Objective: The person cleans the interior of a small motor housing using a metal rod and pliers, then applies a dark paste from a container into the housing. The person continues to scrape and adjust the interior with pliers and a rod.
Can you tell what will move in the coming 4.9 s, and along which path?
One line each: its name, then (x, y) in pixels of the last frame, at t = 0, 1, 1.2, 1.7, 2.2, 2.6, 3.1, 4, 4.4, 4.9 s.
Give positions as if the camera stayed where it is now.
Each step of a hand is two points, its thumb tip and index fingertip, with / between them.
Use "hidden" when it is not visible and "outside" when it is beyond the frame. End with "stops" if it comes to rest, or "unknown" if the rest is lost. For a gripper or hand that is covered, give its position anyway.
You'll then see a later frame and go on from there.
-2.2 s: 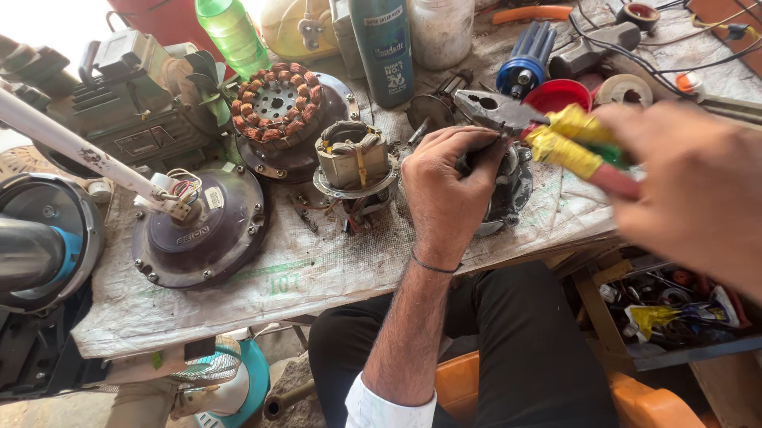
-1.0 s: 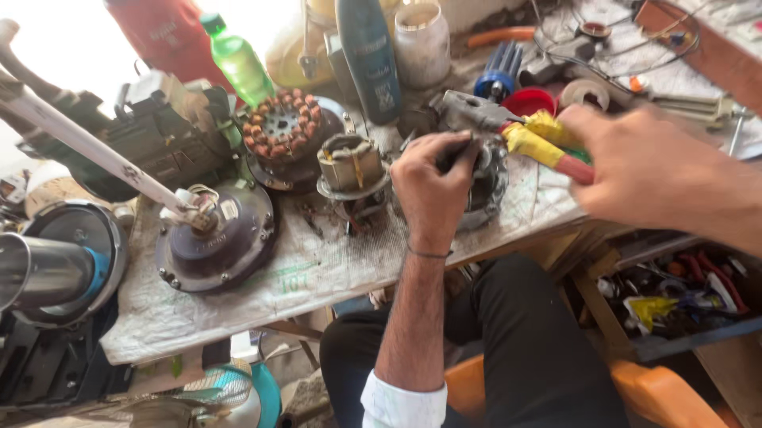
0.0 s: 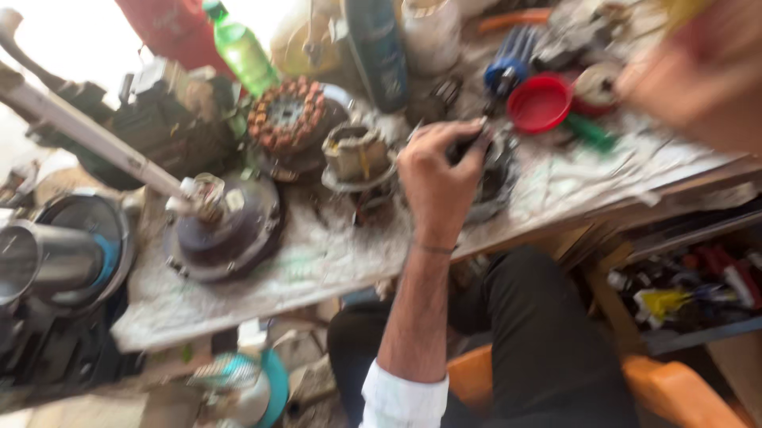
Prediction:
pliers with yellow-taped red handles: (688, 14) (575, 74) (566, 89) (544, 126) (569, 78) (556, 95) (535, 128) (577, 72) (567, 92) (546, 128)
left hand: (482, 134)/(477, 123) (478, 136)/(473, 127) (481, 136)/(474, 126) (480, 135)/(475, 125) (454, 131)/(469, 99) (485, 127)/(477, 111) (480, 126)/(474, 124) (481, 136)/(474, 132) stops
right hand: (606, 136)/(592, 94) (621, 145)/(623, 117) (618, 131)/(617, 90) (614, 149)/(606, 99) (607, 153)/(618, 100) (598, 151)/(605, 96) (589, 162)/(591, 120) (609, 153)/(610, 112) (595, 145)/(593, 106) (625, 146)/(622, 116)

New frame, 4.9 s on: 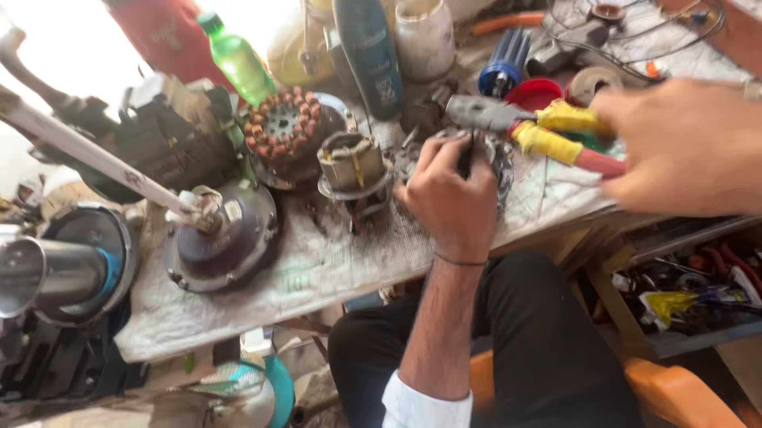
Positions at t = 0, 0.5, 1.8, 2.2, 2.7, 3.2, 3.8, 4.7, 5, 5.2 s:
pliers with yellow-taped red handles: (542, 128) (558, 88) (627, 53) (603, 71) (584, 84) (591, 109) (594, 136) (584, 110) (537, 122) (525, 139)
short thin metal rod: hidden hidden (462, 139) (459, 132) (450, 122) (443, 109) (448, 110) (455, 111) (447, 121) (446, 124)
left hand: (479, 137)/(473, 133) (477, 142)/(471, 136) (498, 148)/(450, 120) (447, 135)/(432, 119) (433, 124)/(428, 114) (427, 123)/(427, 96) (445, 115)/(437, 95) (455, 117)/(445, 100) (453, 124)/(443, 115) (448, 127)/(439, 124)
right hand: (622, 145)/(619, 115) (600, 159)/(599, 123) (612, 131)/(619, 65) (589, 138)/(605, 97) (532, 134)/(552, 115) (544, 153)/(557, 129) (551, 166)/(570, 151) (535, 161)/(548, 133) (529, 163)/(536, 118) (560, 169)/(541, 116)

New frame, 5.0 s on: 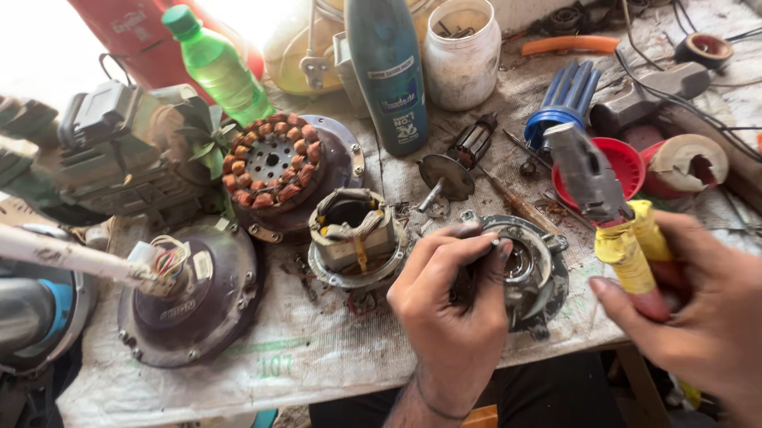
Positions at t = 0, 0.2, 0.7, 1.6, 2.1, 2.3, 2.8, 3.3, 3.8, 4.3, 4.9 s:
pliers with yellow-taped red handles: (619, 228) (598, 248) (581, 251) (647, 194) (625, 207) (616, 212) (576, 261) (725, 168) (717, 157) (709, 146) (703, 168)
short thin metal rod: (498, 241) (495, 246) (497, 249) (500, 254) (498, 253) (488, 268) (489, 255) (491, 242) (504, 239) (501, 241) (498, 243)
left hand: (505, 245)/(493, 234) (496, 249)/(485, 245) (493, 255)/(487, 252) (496, 264)/(489, 260) (491, 263)/(486, 259) (487, 264)/(482, 258) (493, 263)/(486, 257) (491, 267)/(484, 261) (496, 259)/(490, 256) stops
right hand: (598, 283)/(619, 222) (645, 306)/(630, 225) (648, 307)/(627, 252) (654, 316)/(642, 242) (654, 332)/(636, 260) (660, 321)/(645, 249) (659, 326)/(649, 255) (662, 331)/(656, 266) (654, 328)/(645, 266) (666, 314)/(657, 254) (662, 306)/(684, 268)

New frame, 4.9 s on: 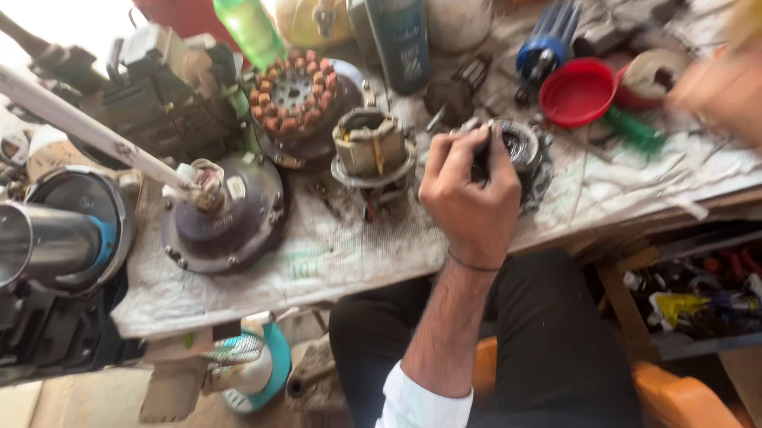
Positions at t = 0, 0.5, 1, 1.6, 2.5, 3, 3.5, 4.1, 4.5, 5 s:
pliers with yellow-taped red handles: (643, 71) (642, 87) (671, 103) (669, 135) (659, 171) (672, 133) (687, 117) stops
left hand: (490, 137)/(482, 134) (490, 127)/(495, 107) (499, 124)/(504, 119) (495, 125)/(499, 122) (471, 154)/(469, 143) (473, 138)/(469, 128) (491, 130)/(479, 134) (491, 126)/(471, 148) (495, 125)/(469, 150) (488, 132)/(467, 146)
right hand: (619, 181)/(633, 146) (579, 158)/(606, 139) (591, 160)/(617, 136) (599, 173)/(627, 145) (596, 183)/(622, 170) (594, 186)/(620, 172) (596, 180)/(621, 157) (598, 181)/(625, 158) stops

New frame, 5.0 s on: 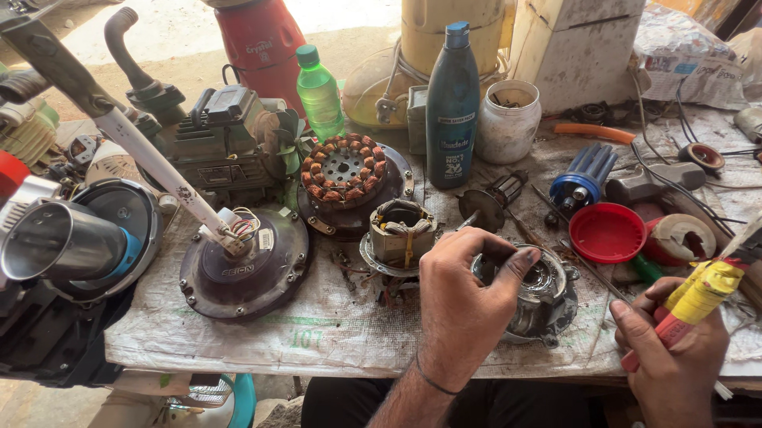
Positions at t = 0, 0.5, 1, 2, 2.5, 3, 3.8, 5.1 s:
pliers with yellow-taped red handles: (712, 279) (724, 282) (714, 273) (562, 283) (588, 265) (566, 288) (602, 242) (575, 258)
left hand: (534, 253)/(512, 258) (536, 241)/(521, 241) (538, 250)/(519, 248) (514, 268)/(510, 266) (519, 266)/(511, 263) (525, 269)/(518, 268) (520, 263)/(512, 251) (526, 258)/(527, 241)
right hand: (621, 310)/(653, 301) (625, 308)/(656, 300) (623, 306)/(652, 292) (599, 365)/(612, 280) (607, 350)/(635, 261) (613, 360)/(628, 269) (619, 340)/(640, 250) (630, 340)/(630, 250)

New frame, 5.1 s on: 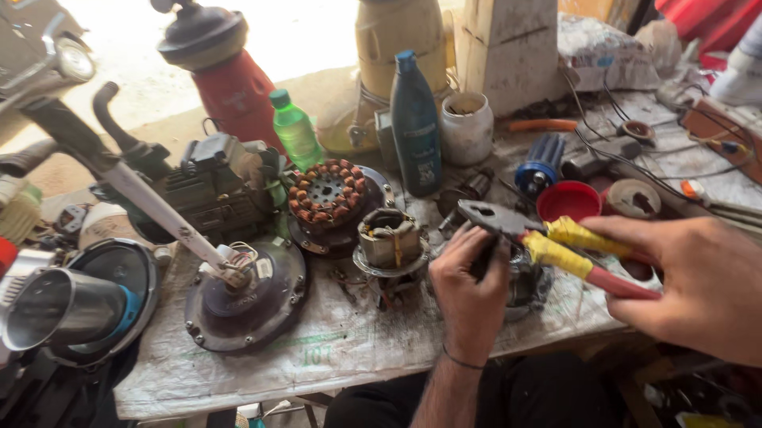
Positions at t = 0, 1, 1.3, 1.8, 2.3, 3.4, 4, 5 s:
pliers with yellow-taped red handles: (550, 240) (590, 203) (599, 186) (556, 246) (596, 185) (617, 168) (560, 224) (542, 194)
left hand: (506, 244)/(504, 229) (508, 241)/(508, 225) (509, 239)/(509, 225) (509, 236)/(507, 223) (507, 239)/(505, 223) (504, 236)/(504, 220) (506, 232)/(504, 217) (534, 249)/(504, 211)
right hand: (610, 303)/(595, 225) (638, 293)/(623, 253) (632, 285)/(606, 233) (627, 282)/(620, 246) (633, 285)/(618, 244) (619, 286)/(599, 233) (620, 265)/(615, 230) (612, 255)/(603, 208)

